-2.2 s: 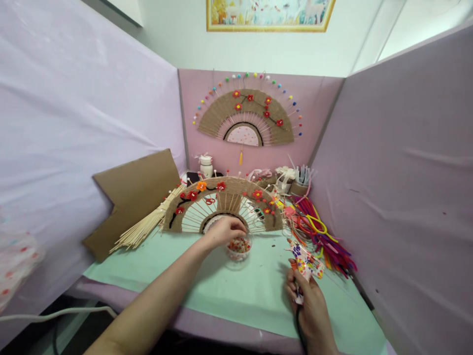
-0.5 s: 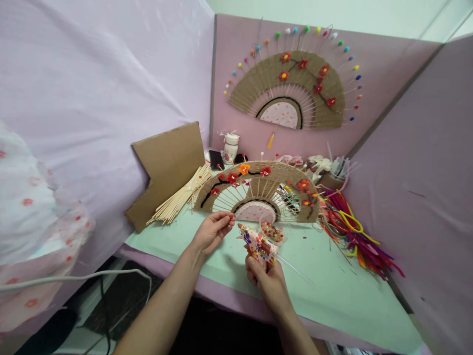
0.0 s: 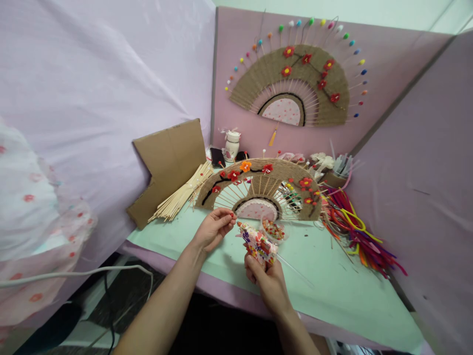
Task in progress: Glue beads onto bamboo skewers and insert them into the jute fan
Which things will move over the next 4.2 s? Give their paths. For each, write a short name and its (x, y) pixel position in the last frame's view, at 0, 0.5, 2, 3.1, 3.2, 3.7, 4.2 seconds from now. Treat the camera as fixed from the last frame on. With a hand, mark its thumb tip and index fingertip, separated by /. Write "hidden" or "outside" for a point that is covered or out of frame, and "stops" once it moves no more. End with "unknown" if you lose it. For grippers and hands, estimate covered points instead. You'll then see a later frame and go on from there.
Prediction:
left hand: (235, 216)/(230, 214) (233, 218)/(230, 217) (232, 223)/(227, 225) stops
right hand: (248, 253)/(244, 250) (247, 251)/(243, 250) (243, 254)/(237, 258) (244, 253)/(236, 259) (244, 253)/(236, 259) (244, 253)/(237, 259) (244, 253)/(240, 265)

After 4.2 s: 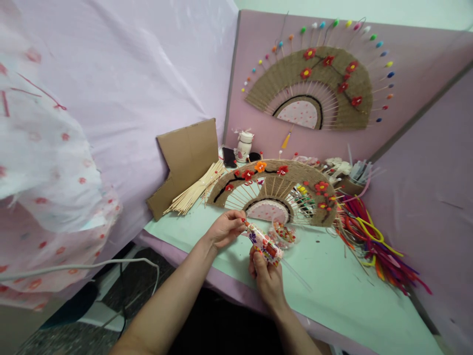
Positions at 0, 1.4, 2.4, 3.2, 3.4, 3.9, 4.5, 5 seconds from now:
floral-patterned hot glue gun: (264, 245) (275, 247) (341, 277) stops
small red bead: (245, 220) (243, 217) (207, 180) stops
left hand: (244, 222)/(240, 222) (245, 219)/(239, 221) (209, 179)/(204, 180) stops
right hand: (255, 251)/(250, 263) (264, 253)/(255, 247) (343, 276)/(351, 258) (223, 244)/(218, 244) stops

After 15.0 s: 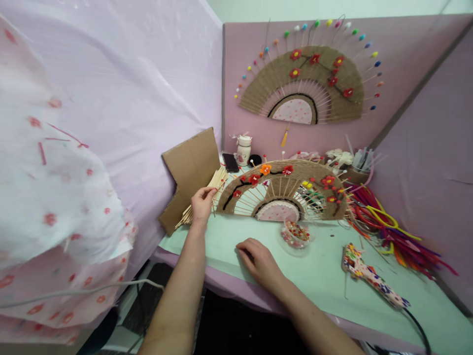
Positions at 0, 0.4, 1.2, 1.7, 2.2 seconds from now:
right hand: (241, 250)/(236, 252) (240, 250)/(236, 252) (240, 250)/(236, 252) (255, 215)/(251, 214) (253, 206)/(250, 208)

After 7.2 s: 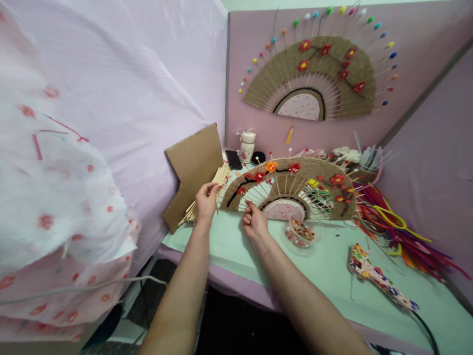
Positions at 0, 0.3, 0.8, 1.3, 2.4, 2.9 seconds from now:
floral-patterned hot glue gun: (370, 272) (370, 272) (370, 272) (370, 265) (406, 268) (407, 265)
left hand: (217, 185)/(217, 185) (213, 184)/(214, 183) (203, 184)/(203, 182) (253, 198)/(250, 193) unknown
right hand: (248, 198)/(246, 199) (248, 200)/(245, 201) (279, 249)/(272, 253) (377, 272)/(375, 262) (415, 278)/(391, 275) (413, 276)/(393, 272)

